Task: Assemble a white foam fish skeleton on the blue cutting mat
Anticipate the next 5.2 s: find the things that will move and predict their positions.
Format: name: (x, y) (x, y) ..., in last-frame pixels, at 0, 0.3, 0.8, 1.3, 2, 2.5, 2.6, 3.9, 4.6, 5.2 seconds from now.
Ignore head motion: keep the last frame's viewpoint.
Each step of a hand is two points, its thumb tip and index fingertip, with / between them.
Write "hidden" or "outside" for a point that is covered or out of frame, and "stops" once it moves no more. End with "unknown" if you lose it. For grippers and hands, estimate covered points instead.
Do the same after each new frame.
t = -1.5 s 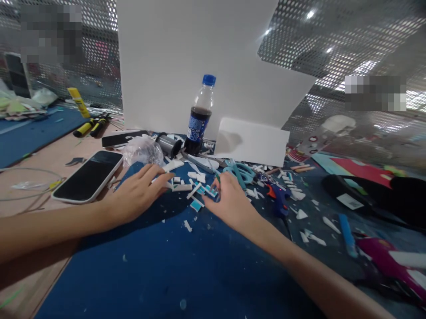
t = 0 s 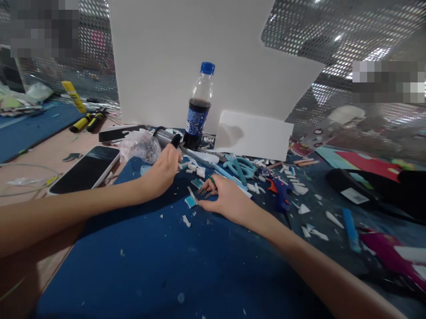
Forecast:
green craft knife: (212, 183) (218, 180) (223, 173) (226, 166) (211, 177) (219, 178) (219, 178) (230, 166) (219, 181) (211, 191)
small teal and white foam strip: hidden hidden (211, 186) (209, 180) (195, 192) (201, 179) (201, 179) (199, 186) stops
left hand: (171, 164)/(180, 167) (180, 168)/(183, 168) (194, 195)/(194, 180) (192, 179)/(189, 175) (192, 180)/(185, 195) (187, 179)/(181, 195) (184, 172)/(179, 187) (199, 197)/(187, 193) (191, 202)/(181, 201) (188, 213)/(180, 201)
right hand: (199, 201)/(211, 192) (207, 194)/(214, 187) (211, 193)/(221, 182) (206, 183)/(223, 180) (192, 192)/(214, 194) (199, 180)/(221, 188) (199, 179)/(221, 187) (216, 160)/(223, 176) (204, 181)/(219, 187) (199, 204)/(205, 194)

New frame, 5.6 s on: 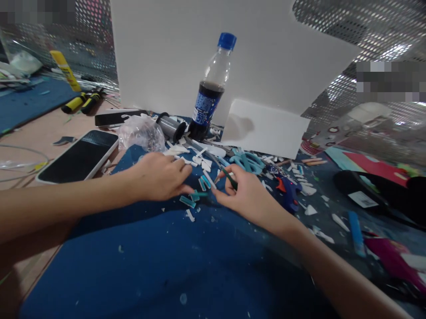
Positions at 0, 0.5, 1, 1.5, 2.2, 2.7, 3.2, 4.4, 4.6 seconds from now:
green craft knife: (230, 179) (221, 186) (204, 209) (222, 202) hidden hidden hidden (243, 228) (243, 228)
black spool of fishing line: (171, 127) (171, 127) (171, 127) (171, 127) (171, 127) (171, 127) (171, 127) (177, 108) (177, 84)
white foam fish head: (146, 159) (148, 158) (136, 199) (147, 204) (161, 211) (157, 190) hidden (155, 197) (155, 197)
small teal and white foam strip: (208, 181) (204, 180) (197, 184) (206, 175) (206, 175) (206, 175) (206, 175) hidden hidden
left hand: (193, 187)/(178, 173) (150, 161)/(137, 158) (139, 197)/(145, 203) (171, 185)/(176, 188) (157, 226)/(177, 184) (158, 184)/(169, 176) (153, 196)/(172, 183) (184, 98)/(184, 106) (178, 67)/(186, 80)
right hand: (212, 187)/(220, 180) (202, 182)/(208, 203) (196, 181)/(183, 192) (213, 168)/(208, 186) (229, 181)/(230, 187) (238, 198)/(233, 193) (237, 195)/(234, 192) (198, 139)/(210, 126) unknown

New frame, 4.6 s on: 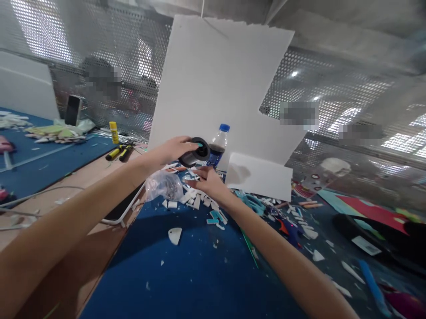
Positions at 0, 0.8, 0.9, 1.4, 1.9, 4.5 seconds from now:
black spool of fishing line: (196, 152) (201, 146) (203, 146) (198, 142) (185, 146) (200, 184)
left hand: (198, 144)/(200, 147) (196, 131)/(201, 137) (198, 131)/(203, 139) (193, 128)/(196, 134) (187, 138)/(187, 141) (222, 174)/(221, 172)

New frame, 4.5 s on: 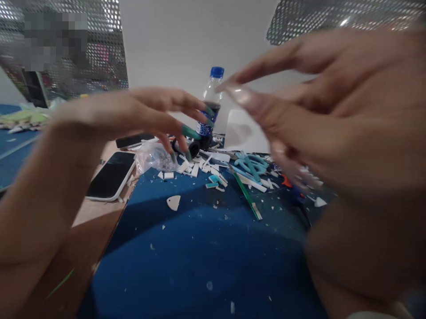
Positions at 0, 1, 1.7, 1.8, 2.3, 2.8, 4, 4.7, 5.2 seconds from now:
black spool of fishing line: (189, 148) (189, 148) (188, 142) (188, 135) (159, 72) (170, 96) (219, 111) (213, 117) (238, 110)
left hand: (209, 127)/(210, 126) (182, 99)/(175, 112) (188, 151)/(191, 130) (182, 141)/(197, 121) (165, 81)/(163, 73) (168, 97)/(168, 83) (194, 90)/(215, 96) (214, 111)/(215, 110) (215, 134)/(213, 113)
right hand: (224, 119)/(222, 100) (234, 112)/(239, 127) (302, 63)/(294, 73) (302, 71)/(301, 81) (248, 131)/(271, 140) (269, 122)/(294, 139) (206, 122)/(204, 123) (244, 85)/(227, 110) (267, 86)/(248, 108)

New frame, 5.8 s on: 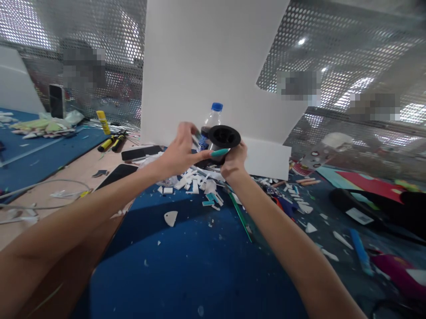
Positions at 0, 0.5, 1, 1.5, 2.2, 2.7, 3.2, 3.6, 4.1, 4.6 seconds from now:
black spool of fishing line: (222, 144) (199, 138) (184, 132) (172, 121) (161, 111) (158, 114) (171, 111) (168, 150) (173, 141) (183, 134)
left hand: (215, 154)/(204, 136) (201, 142)/(201, 121) (189, 135)/(180, 120) (173, 117)/(160, 117) (147, 108)/(158, 105) (146, 110)/(157, 107) (155, 104)/(175, 110) (174, 134)/(188, 142) (166, 132)/(182, 134) (177, 124)/(178, 123)
right hand: (234, 129)/(226, 141) (243, 117)/(234, 135) (274, 92)/(265, 123) (215, 115)/(229, 149) (189, 156)/(211, 174) (186, 164)/(212, 179) (209, 154)/(213, 163) (242, 123)/(251, 139) (262, 118)/(274, 135) (190, 155)/(200, 186)

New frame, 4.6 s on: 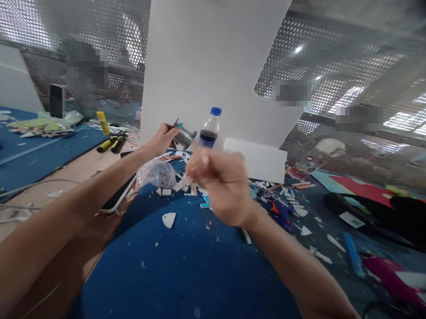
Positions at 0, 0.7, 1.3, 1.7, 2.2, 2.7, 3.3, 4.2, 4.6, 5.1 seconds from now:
black spool of fishing line: (182, 136) (172, 135) (180, 155) (183, 160) stops
teal-handled scissors: (240, 188) (240, 188) (240, 188) (240, 188) (240, 188) (240, 188) (240, 188) (243, 187) (246, 179) (242, 166)
left hand: (177, 126)/(178, 126) (166, 119)/(183, 125) (178, 148)/(179, 148) (178, 165)/(178, 153) (169, 164)/(176, 155) (206, 162)/(207, 163) (199, 145)/(199, 150) (199, 133)/(199, 135) (196, 116)/(196, 117) (189, 102)/(189, 105)
right hand: (190, 158)/(199, 188) (209, 141)/(204, 145) (213, 136)/(214, 153) (208, 135)/(209, 155) (211, 132)/(213, 154) (206, 151)/(217, 165) (243, 161)/(248, 177) (233, 180)/(232, 175) (255, 184)/(255, 182) (247, 171)/(249, 172)

